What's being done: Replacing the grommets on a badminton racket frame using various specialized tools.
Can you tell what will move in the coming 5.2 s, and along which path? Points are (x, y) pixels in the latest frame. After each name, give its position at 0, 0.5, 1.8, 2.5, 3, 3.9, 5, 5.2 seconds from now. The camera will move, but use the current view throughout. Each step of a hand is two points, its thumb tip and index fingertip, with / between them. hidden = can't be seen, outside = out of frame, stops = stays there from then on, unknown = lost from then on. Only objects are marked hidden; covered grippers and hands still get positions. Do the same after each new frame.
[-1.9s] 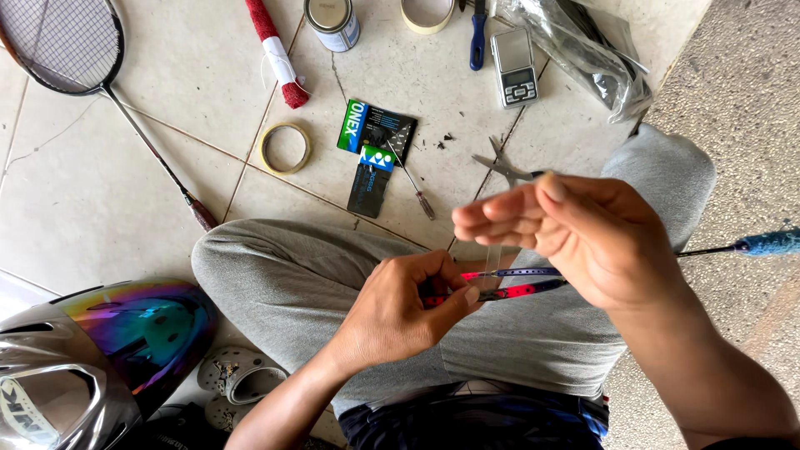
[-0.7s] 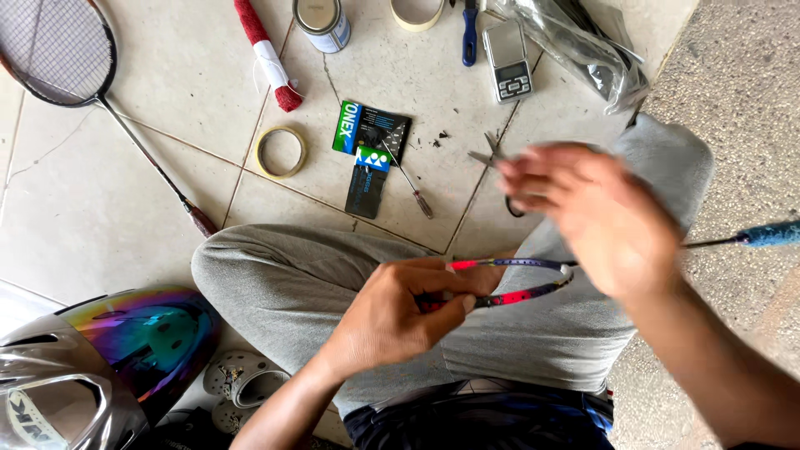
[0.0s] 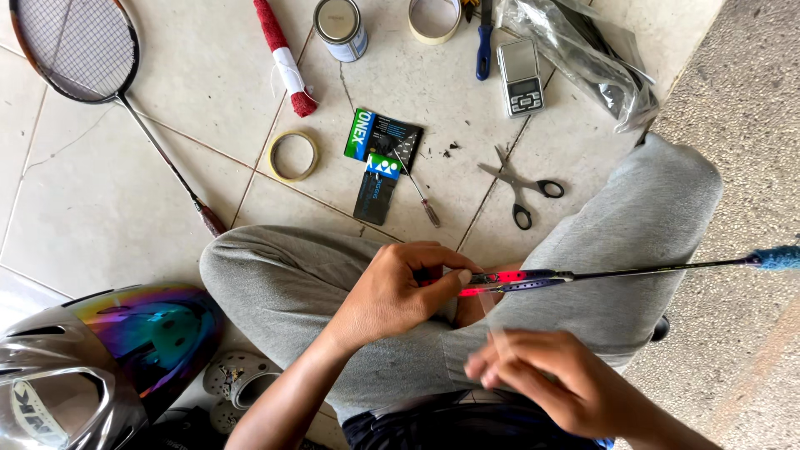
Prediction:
pink and purple unstrung racket with blue grip: (588, 275) (599, 277) (602, 276) (592, 276) (593, 279) (607, 273) stops
strip of clear tape: (496, 329) (497, 274) hidden (499, 272) (486, 280) hidden (498, 282) (491, 290)
left hand: (462, 277)/(478, 278) (477, 302)/(494, 297) (466, 282)/(484, 283) (461, 290)/(473, 291) (469, 308)/(465, 297) (462, 271)/(487, 271) (474, 312)/(474, 287) (470, 315)/(492, 288)
right hand: (500, 367)/(492, 387) (546, 210)/(496, 222) (493, 260)/(502, 226) (512, 258)/(506, 242) (466, 253)/(468, 261) (511, 252)/(488, 257) (481, 246)/(476, 246) (473, 266)/(480, 275)

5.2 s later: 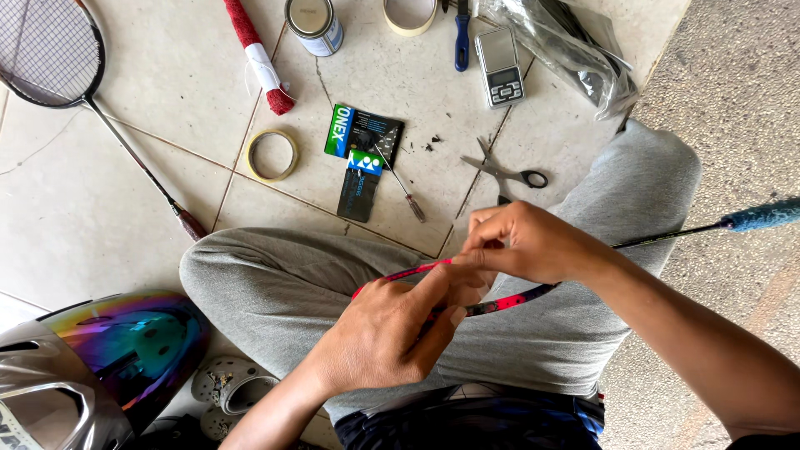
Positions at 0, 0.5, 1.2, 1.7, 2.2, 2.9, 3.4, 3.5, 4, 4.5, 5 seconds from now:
pink and purple unstrung racket with blue grip: (585, 259) (580, 255) (565, 257) (563, 266) (571, 265) (548, 264) (572, 270) (573, 266) (574, 265) (581, 263) (571, 264)
strip of clear tape: (475, 285) (482, 305) (495, 342) (471, 286) (468, 288) (463, 293) (475, 285) (475, 288) (469, 289) (462, 291) hidden
left hand: (453, 312)/(474, 284) (447, 287)/(479, 280) (439, 284)/(474, 280) (448, 309)/(437, 208) (444, 317)/(478, 305) (438, 274)/(466, 274) (459, 298)/(449, 219) (460, 299)/(455, 234) (455, 301)/(474, 290) (443, 271)/(450, 275) (444, 321)/(457, 259)
right hand: (457, 261)/(464, 270) (494, 217)/(490, 187) (466, 317)/(451, 298) (442, 267)/(436, 272) (445, 296)/(461, 311) (466, 307)/(454, 307) (449, 269)/(459, 279) (446, 277)/(459, 290) (457, 267)/(489, 283) (462, 297)/(452, 304) (455, 278)/(479, 290)

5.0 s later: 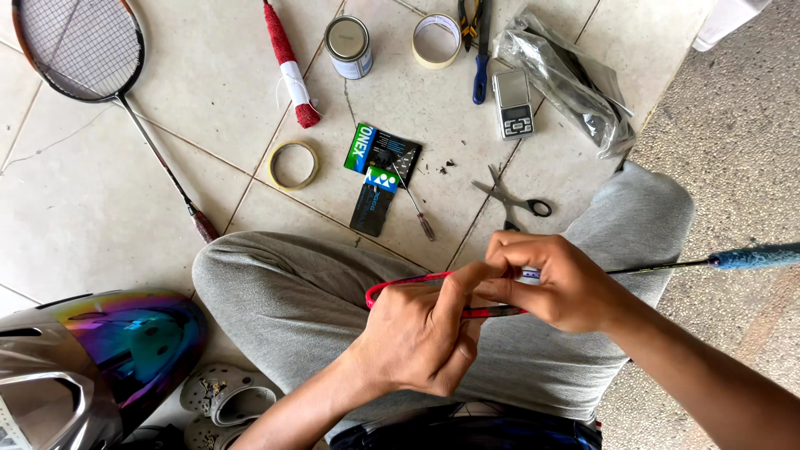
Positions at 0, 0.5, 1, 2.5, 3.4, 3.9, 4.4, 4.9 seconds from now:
pink and purple unstrung racket with blue grip: (590, 275) (595, 277) (588, 280) (602, 192) (683, 182) (588, 230) (477, 212) (441, 237)
left hand: (467, 323)/(484, 265) (468, 320)/(488, 304) (455, 283)/(467, 306) (458, 264)/(454, 252) (259, 237)/(286, 213) (228, 211)/(250, 174) (228, 134)/(242, 120) (275, 127)/(286, 115)
right hand: (479, 284)/(499, 297) (478, 292)/(494, 316) (480, 289)/(466, 296) (498, 314)/(490, 283) (500, 292)/(482, 286) (530, 293)/(596, 263) (607, 268)/(608, 252) (563, 303)/(545, 292)

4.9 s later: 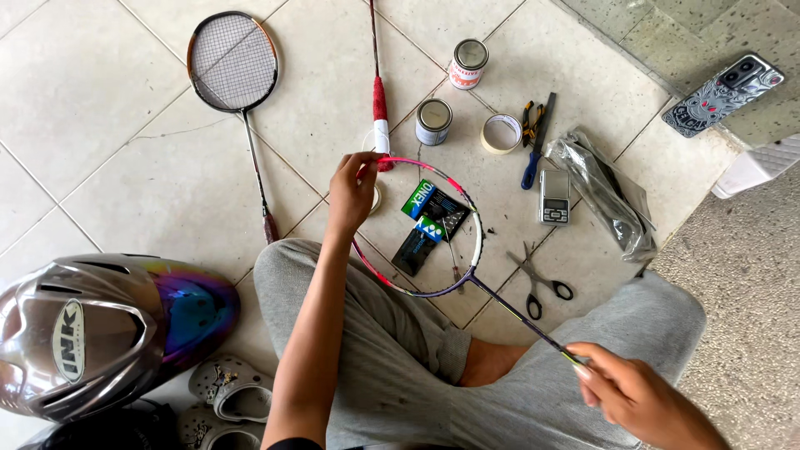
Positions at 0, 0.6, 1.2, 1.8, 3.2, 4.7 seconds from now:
pink and purple unstrung racket with blue grip: (482, 286) (514, 238) (511, 237) (476, 249) (540, 249) (566, 253)
left hand: (373, 164)/(382, 158) (451, 223)/(458, 200) (505, 390)/(513, 372) (463, 315)/(460, 310) (552, 289)/(549, 286) (576, 347)/(597, 351)
right hand: (581, 376)/(564, 363) (520, 255)/(505, 242) (493, 231)/(486, 223) (472, 230)/(463, 226) (510, 238)/(501, 226) (542, 248)/(516, 240)

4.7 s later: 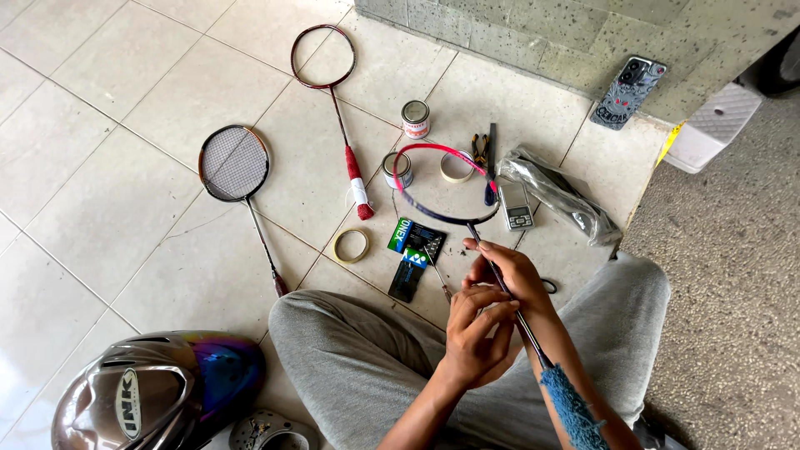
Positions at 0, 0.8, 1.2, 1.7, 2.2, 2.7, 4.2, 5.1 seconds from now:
pink and purple unstrung racket with blue grip: (476, 238) (376, 173) (322, 99) (312, 79) (303, 77) (320, 107) stops
black and orange strung racket: (250, 207) (250, 207) (250, 207) (250, 207) (250, 207) (250, 207) (445, 180) (519, 174)
left hand: (507, 308)/(516, 305) (433, 266)/(418, 249) (366, 178)/(362, 171) (341, 171)/(346, 170) (311, 167)/(316, 166) (278, 226)/(281, 255) (351, 177)/(351, 171) (381, 201)/(379, 201)
right hand: (482, 244)/(464, 244) (436, 277)/(434, 257) (390, 246)/(399, 227) (351, 180)/(362, 167) (342, 167)/(352, 154) (362, 223)/(372, 244) (486, 187)/(480, 191) (499, 196)/(507, 199)

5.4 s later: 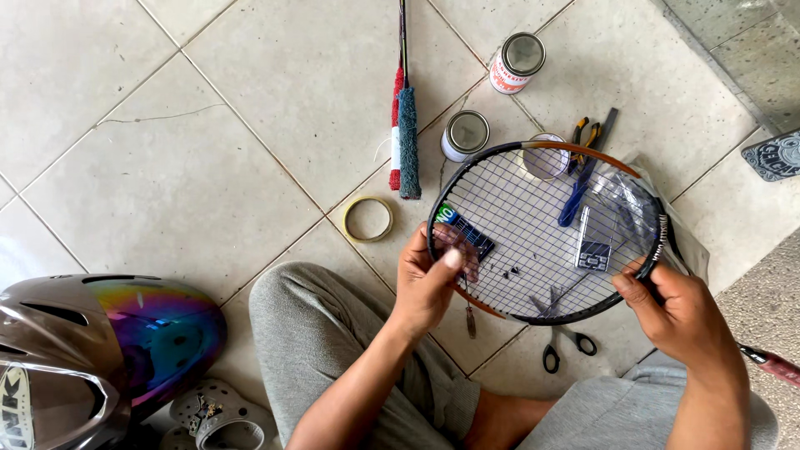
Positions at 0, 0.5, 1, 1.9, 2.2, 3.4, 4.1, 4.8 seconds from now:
black and orange strung racket: (669, 265) (626, 276) (623, 279) (615, 278) (613, 280) (606, 271) (617, 276) (612, 278)
left hand: (460, 252)/(451, 250) (382, 241)/(421, 243) (383, 229)/(420, 240) (381, 231)/(422, 247) (380, 230)/(421, 249) (373, 229)/(413, 234) (399, 238)/(422, 222) (403, 251)/(438, 218)
right hand: (621, 281)/(630, 294) (589, 287)/(599, 293) (583, 288)/(590, 288) (576, 287)/(590, 292) (575, 288)/(590, 294) (569, 280)/(594, 295) (585, 287)/(595, 294) (583, 283)/(596, 298)

